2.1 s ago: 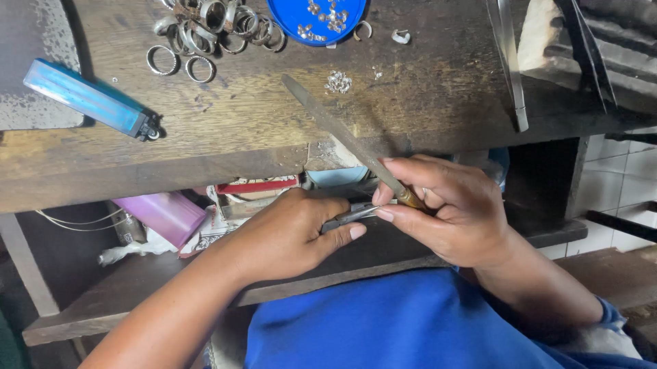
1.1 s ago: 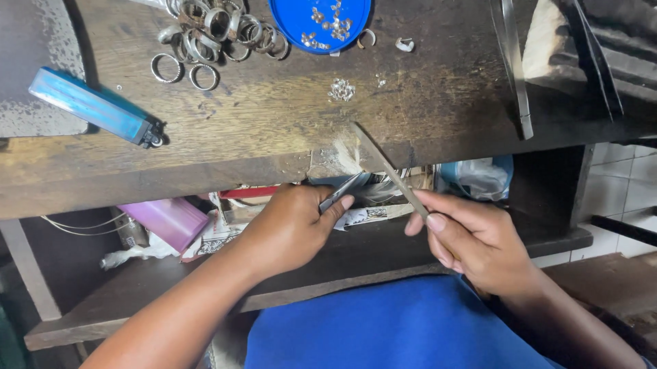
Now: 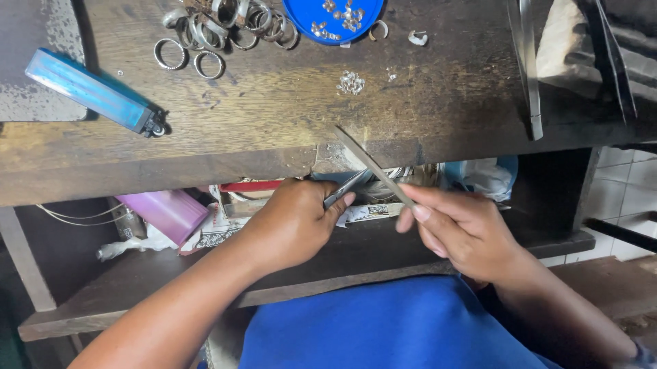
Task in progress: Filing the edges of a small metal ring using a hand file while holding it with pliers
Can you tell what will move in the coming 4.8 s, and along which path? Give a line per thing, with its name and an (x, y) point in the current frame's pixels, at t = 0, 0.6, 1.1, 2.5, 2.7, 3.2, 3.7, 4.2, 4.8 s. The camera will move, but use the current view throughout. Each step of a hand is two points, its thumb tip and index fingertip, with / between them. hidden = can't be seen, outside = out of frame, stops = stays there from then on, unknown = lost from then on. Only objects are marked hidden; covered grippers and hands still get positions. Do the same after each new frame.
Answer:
metal hand file with wooden handle: (390, 183) (382, 175) (384, 175) (394, 188) (387, 162) (379, 181) (383, 174) (380, 172) (414, 199)
small steel pliers: (340, 192) (341, 191) (340, 190) (341, 191) (337, 192) (347, 227) (348, 227) (347, 224) (338, 194)
left hand: (351, 197)/(339, 214) (351, 197)/(332, 219) (352, 197)/(337, 215) (351, 197)/(337, 216) (352, 201)/(323, 223) (365, 242)/(334, 248) (365, 247)/(340, 246) (365, 241)/(344, 242) (351, 199)/(326, 223)
right hand: (420, 214)/(402, 182) (412, 203)/(393, 173) (414, 206)/(397, 174) (425, 219)/(407, 188) (422, 192)/(400, 164) (390, 227)/(394, 178) (389, 223)/(399, 175) (387, 220)/(393, 173) (445, 233)/(425, 201)

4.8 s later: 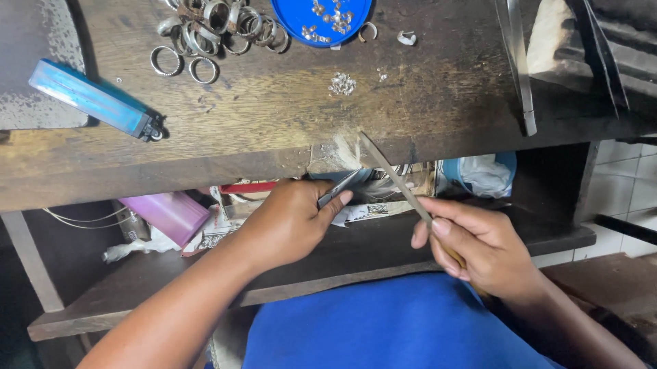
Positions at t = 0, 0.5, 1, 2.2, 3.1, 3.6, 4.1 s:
metal hand file with wooden handle: (409, 195) (398, 197) (394, 196) (373, 169) (410, 194) (439, 173) (361, 174)
small steel pliers: (334, 192) (335, 191) (334, 190) (344, 219) (331, 189) (336, 193) (340, 215)
left hand: (347, 196)/(323, 220) (347, 195)/(337, 213) (346, 195)/(343, 205) (359, 234)/(338, 233) (345, 192)/(325, 217) (349, 200)/(330, 222) (356, 226)/(329, 237)
right hand: (440, 228)/(419, 197) (430, 225)/(409, 197) (425, 226)/(405, 198) (381, 219)/(386, 166) (446, 218)/(418, 189) (469, 204)/(453, 169) (378, 207)/(375, 168)

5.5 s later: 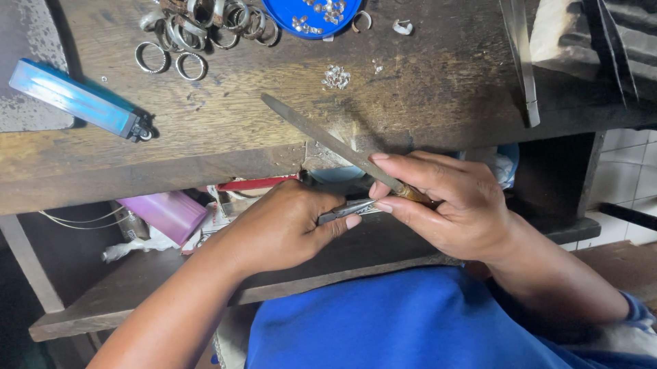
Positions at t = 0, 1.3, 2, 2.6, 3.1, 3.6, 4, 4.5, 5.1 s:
metal hand file with wooden handle: (364, 165) (382, 176) (396, 153) (371, 167) (371, 161) (413, 196) (395, 189) (384, 157) (374, 181)
small steel pliers: (341, 212) (335, 187) (341, 200) (345, 214) (344, 209) (335, 186) (335, 186) (339, 208) (346, 220)
left hand: (356, 222)/(334, 230) (352, 190)/(321, 215) (359, 212)/(324, 229) (363, 233)/(339, 238) (359, 222)/(334, 230) (347, 191)/(333, 211) (345, 191)/(338, 206) (349, 218)/(338, 224) (365, 234)/(339, 238)
right hand: (379, 202)/(382, 157) (406, 206)/(387, 171) (403, 199)/(405, 153) (385, 210)/(388, 164) (382, 206)/(387, 160) (444, 227)/(423, 191) (422, 217)/(403, 184) (395, 206)/(400, 149) (387, 221)/(394, 173)

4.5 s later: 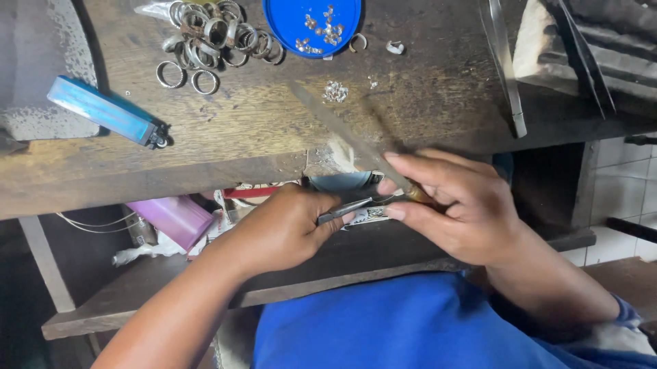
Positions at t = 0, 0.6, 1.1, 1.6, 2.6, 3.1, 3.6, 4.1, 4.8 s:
metal hand file with wooden handle: (379, 162) (370, 184) (369, 179) (411, 154) (385, 180) (380, 154) (423, 38) (438, 30) (435, 36)
small steel pliers: (339, 211) (344, 222) (345, 221) (335, 192) (335, 192) (344, 213) (263, 164) (215, 109) (172, 100)
left hand: (347, 221)/(337, 227) (362, 235)/(338, 239) (360, 235)/(337, 239) (348, 197)/(320, 222) (350, 196)/(324, 222) (364, 224)/(333, 237) (317, 167)/(281, 202) (276, 111)/(263, 151) (245, 106)/(246, 146)
right hand: (390, 208)/(393, 154) (383, 222)/(387, 176) (382, 222)/(385, 171) (423, 197)/(420, 149) (412, 208)/(393, 176) (386, 192)/(379, 144) (416, 86)/(416, 22) (428, 77)/(432, 13) (409, 92)/(429, 21)

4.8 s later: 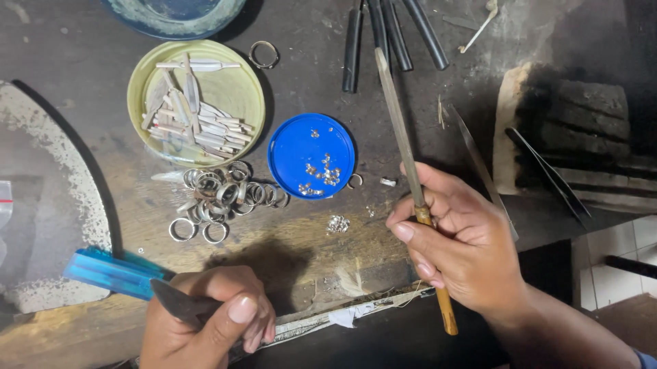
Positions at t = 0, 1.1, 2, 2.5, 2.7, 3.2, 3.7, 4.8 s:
metal hand file with wooden handle: (414, 180) (369, 194) (329, 220) (394, 193) (375, 204) (381, 201) (379, 195) (371, 198)
small steel pliers: (181, 304) (173, 316) stops
left hand: (251, 299)/(252, 327) (240, 308)/(241, 336) (240, 310)/(242, 339) (244, 307)/(243, 344) (241, 309)/(245, 332) stops
right hand: (398, 230)/(407, 166) (360, 236)/(373, 181) (371, 255)/(336, 194) (395, 220)/(404, 175) (398, 225)/(391, 190) (391, 218)/(394, 186) (399, 217)/(387, 184) (397, 230)/(382, 184)

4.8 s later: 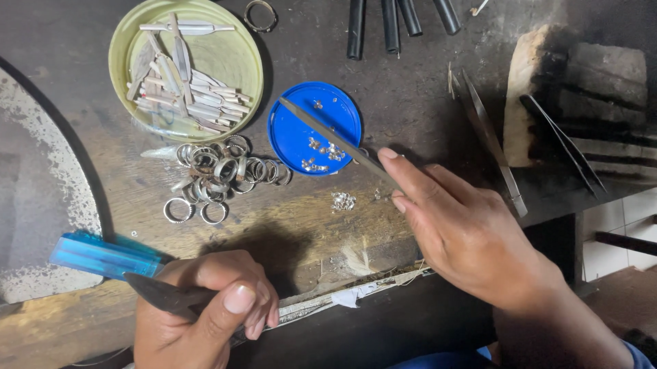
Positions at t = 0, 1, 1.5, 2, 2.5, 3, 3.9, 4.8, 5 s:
metal hand file with wooden handle: (378, 171) (369, 176) (376, 176) (414, 167) (401, 194) (397, 226) (389, 240) (391, 255) (390, 258)
small steel pliers: (166, 297) (166, 298) (179, 306) (212, 311) (339, 334) (340, 328) (353, 302) (352, 316) (354, 319)
left hand: (245, 291)/(250, 312) (243, 291)/(251, 308) (255, 291)/(260, 320) (273, 306)/(285, 313) (368, 347)/(356, 335) (367, 342)/(363, 313) (364, 314)/(338, 320) (369, 326)/(349, 334) (372, 330)/(351, 339)
right hand: (405, 205)/(391, 155) (390, 207)/(390, 167) (391, 203)/(387, 149) (415, 225)/(413, 129) (401, 257)/(387, 153) (401, 291)/(384, 189) (387, 295)/(377, 208) (393, 319)/(393, 242) (391, 317)/(397, 249)

